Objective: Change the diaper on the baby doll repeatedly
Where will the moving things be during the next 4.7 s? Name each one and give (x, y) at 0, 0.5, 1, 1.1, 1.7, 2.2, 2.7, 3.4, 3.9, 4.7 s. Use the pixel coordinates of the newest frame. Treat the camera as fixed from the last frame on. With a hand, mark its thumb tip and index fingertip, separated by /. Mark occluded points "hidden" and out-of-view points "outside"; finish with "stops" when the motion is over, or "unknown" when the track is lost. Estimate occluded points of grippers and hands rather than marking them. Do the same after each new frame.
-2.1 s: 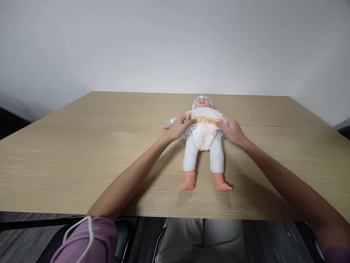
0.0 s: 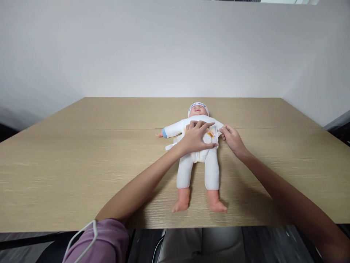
left hand: (216, 146)/(213, 125) (213, 145)/(212, 124) (184, 133)/(181, 128) (178, 139)/(175, 139) (185, 128)/(178, 136) (190, 130)/(183, 130) (192, 166)/(190, 171) (197, 160)/(194, 160) (195, 159)/(191, 157) (195, 154)/(194, 154)
right hand: (218, 128)/(221, 133) (208, 137)/(207, 133) (202, 135)/(198, 129) (196, 133)/(196, 132) (188, 135)/(194, 135) (193, 129)/(194, 129) (204, 162)/(205, 163) (203, 162)/(203, 160) (206, 159)/(207, 156) (205, 155)/(206, 156)

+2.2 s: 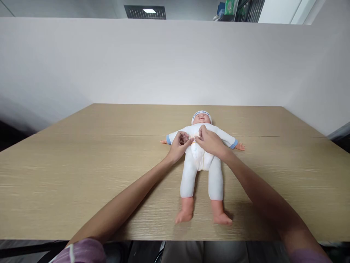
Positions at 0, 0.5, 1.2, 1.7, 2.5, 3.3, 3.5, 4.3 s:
left hand: (194, 138)/(187, 137) (196, 174)/(194, 179) (200, 168)/(197, 168) (199, 167)/(195, 164) (199, 162)/(197, 161) (200, 160)/(199, 162) (195, 155)/(196, 158) (185, 140)/(179, 133)
right hand: (197, 136)/(198, 136) (208, 171)/(209, 171) (207, 170)/(207, 168) (209, 167)/(210, 164) (208, 163)/(210, 164) (206, 162)/(205, 163) (209, 162)/(209, 165) (221, 140)/(224, 133)

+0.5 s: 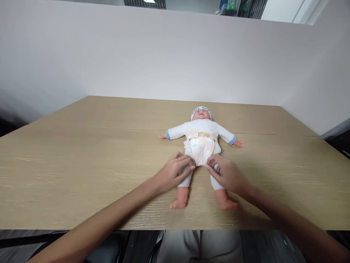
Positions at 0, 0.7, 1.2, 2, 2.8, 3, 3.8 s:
left hand: (196, 168)/(193, 173) (200, 162)/(197, 163) (198, 162)/(194, 159) (198, 156)/(197, 156) (200, 154)/(198, 157) (195, 150)/(195, 153) (184, 135)/(179, 128)
right hand: (207, 165)/(208, 165) (206, 165)/(206, 163) (209, 162)/(210, 159) (207, 158)/(209, 159) (206, 156)/(204, 158) (208, 157)/(208, 160) (220, 137)/(223, 130)

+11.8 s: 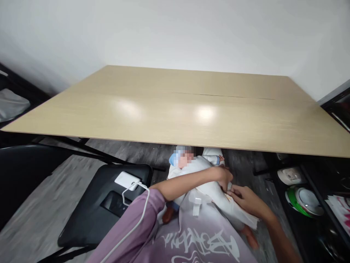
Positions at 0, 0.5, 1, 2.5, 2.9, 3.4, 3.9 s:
baby doll in white outfit: (203, 184) (204, 183) (201, 186) (216, 166) (214, 138) (207, 104) (208, 92)
white disposable diaper: (232, 201) (225, 179) (220, 163) hidden hidden hidden hidden
left hand: (222, 193)/(226, 187) (233, 189)/(233, 177) (226, 201)/(228, 191) (186, 157)/(184, 138) (192, 129)/(188, 117) (190, 99)/(183, 94) (184, 93)/(181, 87)

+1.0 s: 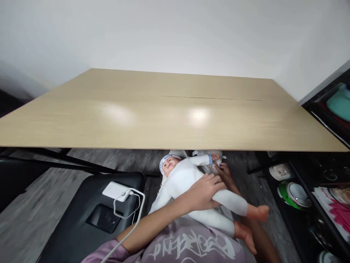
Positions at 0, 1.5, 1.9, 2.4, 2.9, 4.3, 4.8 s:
baby doll in white outfit: (196, 190) (209, 169) (207, 140) (199, 107) (199, 95) stops
white disposable diaper: (214, 164) hidden hidden hidden hidden (209, 171) (209, 171)
black smartphone: (104, 218) hidden hidden hidden hidden (94, 216) (127, 179)
left hand: (222, 202)/(223, 192) (179, 161)/(176, 143) (184, 132)/(180, 121) (182, 102)/(174, 97) (175, 96)/(172, 90) (108, 203)/(102, 207) (102, 180)/(127, 171)
right hand: (215, 162)/(215, 160) (232, 149)/(228, 137) (229, 131)/(230, 126) (217, 103)/(217, 99) (218, 97)/(220, 92) (169, 183)/(169, 187) (130, 198)/(133, 169)

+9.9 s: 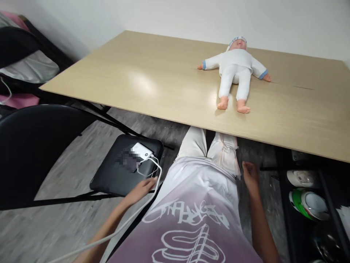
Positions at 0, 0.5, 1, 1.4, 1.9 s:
white disposable diaper: (225, 153) (226, 153) (231, 164) (249, 153) (227, 146)
left hand: (159, 177)/(152, 186) (225, 148)/(217, 153) (238, 161)/(225, 162) (243, 168)/(235, 164) (226, 148)/(219, 149)
right hand: (243, 163)/(244, 164) (233, 154)/(234, 157) (238, 163)/(238, 160) (253, 169)/(259, 160) (231, 153)/(234, 149)

